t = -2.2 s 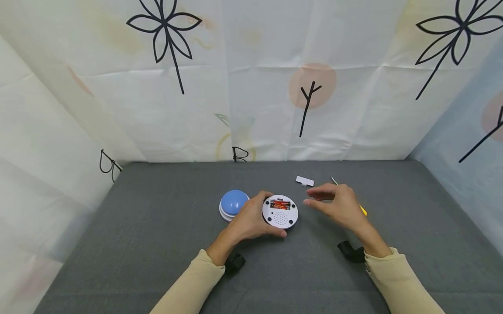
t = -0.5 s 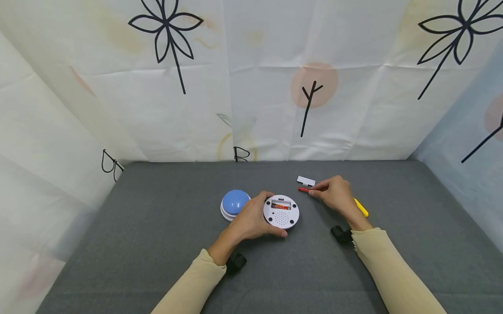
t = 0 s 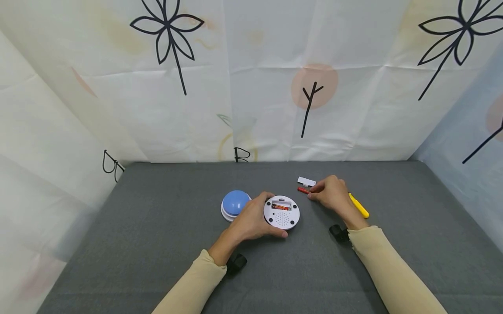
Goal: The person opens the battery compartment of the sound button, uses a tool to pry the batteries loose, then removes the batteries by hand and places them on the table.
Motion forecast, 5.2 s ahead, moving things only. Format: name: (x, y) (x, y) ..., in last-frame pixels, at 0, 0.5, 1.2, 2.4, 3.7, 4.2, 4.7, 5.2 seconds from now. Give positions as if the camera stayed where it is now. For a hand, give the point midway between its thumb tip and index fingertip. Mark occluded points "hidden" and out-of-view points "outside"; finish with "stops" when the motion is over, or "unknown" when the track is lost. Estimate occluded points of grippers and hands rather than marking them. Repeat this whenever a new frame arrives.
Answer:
red and black battery: (281, 208) (282, 207) (278, 207) (280, 205) (302, 195) stops
right hand: (309, 194) (296, 198) (277, 209) (280, 208) (304, 196) (303, 201) (300, 204) (299, 204)

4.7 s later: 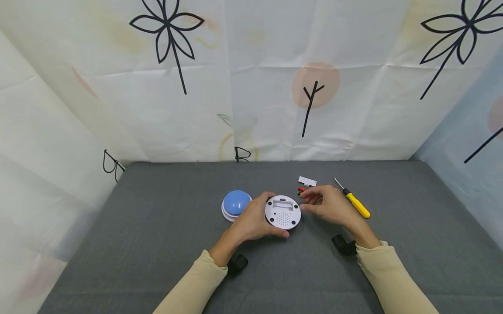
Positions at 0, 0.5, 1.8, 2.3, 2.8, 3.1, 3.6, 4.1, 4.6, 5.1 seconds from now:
round sound button with white base: (283, 213) (282, 211) (277, 180) stops
blue and white sound button: (237, 205) (237, 205) (237, 205) (237, 205) (239, 205) (239, 206) (263, 222) (268, 226) stops
left hand: (282, 215) (281, 213) (274, 181) (257, 182) (239, 204) (240, 206) (265, 222) (271, 226) (267, 227) (267, 221)
right hand: (301, 204) (300, 204) (299, 210) (298, 214) (297, 214) (291, 214) (278, 221) (275, 227) (275, 227) (277, 222)

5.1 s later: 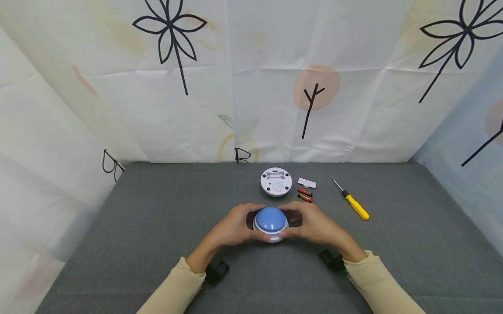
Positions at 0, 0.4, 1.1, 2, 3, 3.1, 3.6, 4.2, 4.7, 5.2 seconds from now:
white battery cover: hidden hidden (272, 216) (278, 213) (277, 215) (277, 215) (277, 216) (277, 214) (278, 215) (299, 204)
right hand: (277, 223) (281, 216) (281, 219) (286, 217) (282, 215) (282, 215) (282, 216) (281, 215) (282, 213) (301, 200)

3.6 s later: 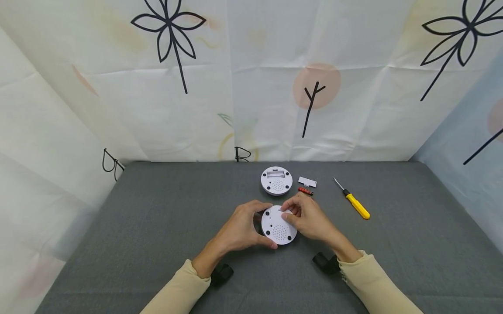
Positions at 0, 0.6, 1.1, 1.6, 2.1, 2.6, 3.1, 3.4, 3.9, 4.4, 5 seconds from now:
white battery cover: (277, 215) (277, 214) (278, 214) (299, 203) (303, 211) stops
yellow-handled screwdriver: (354, 201) (354, 201) (354, 201) (354, 201) (354, 201) (354, 201) (354, 201) (353, 201) (352, 200) (341, 185) (324, 184)
right hand: (282, 215) (281, 214) (282, 213) (301, 199) (306, 207) (310, 203) (335, 193) (349, 196) (356, 206) (342, 185) (328, 183)

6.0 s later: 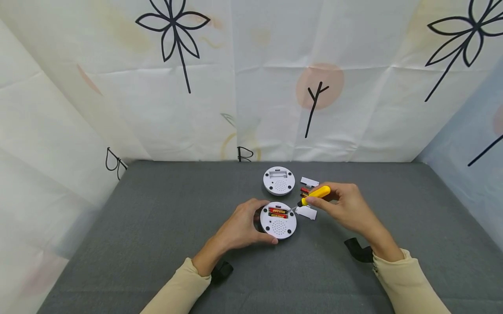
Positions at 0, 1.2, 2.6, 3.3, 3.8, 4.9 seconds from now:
yellow-handled screwdriver: (310, 198) (317, 196) (313, 196) (314, 195) (318, 193) (324, 190)
right hand: (308, 201) (317, 195) (310, 198) (314, 195) (319, 192) (326, 189)

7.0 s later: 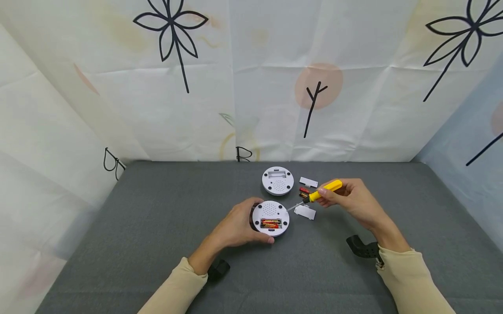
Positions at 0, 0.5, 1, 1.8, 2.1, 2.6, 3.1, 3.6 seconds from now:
yellow-handled screwdriver: (317, 194) (307, 202) (305, 205) (307, 201) (309, 200) (309, 199) (324, 190) (351, 186)
right hand: (318, 195) (304, 206) (301, 208) (306, 205) (309, 201) (311, 198) (327, 193) (353, 189)

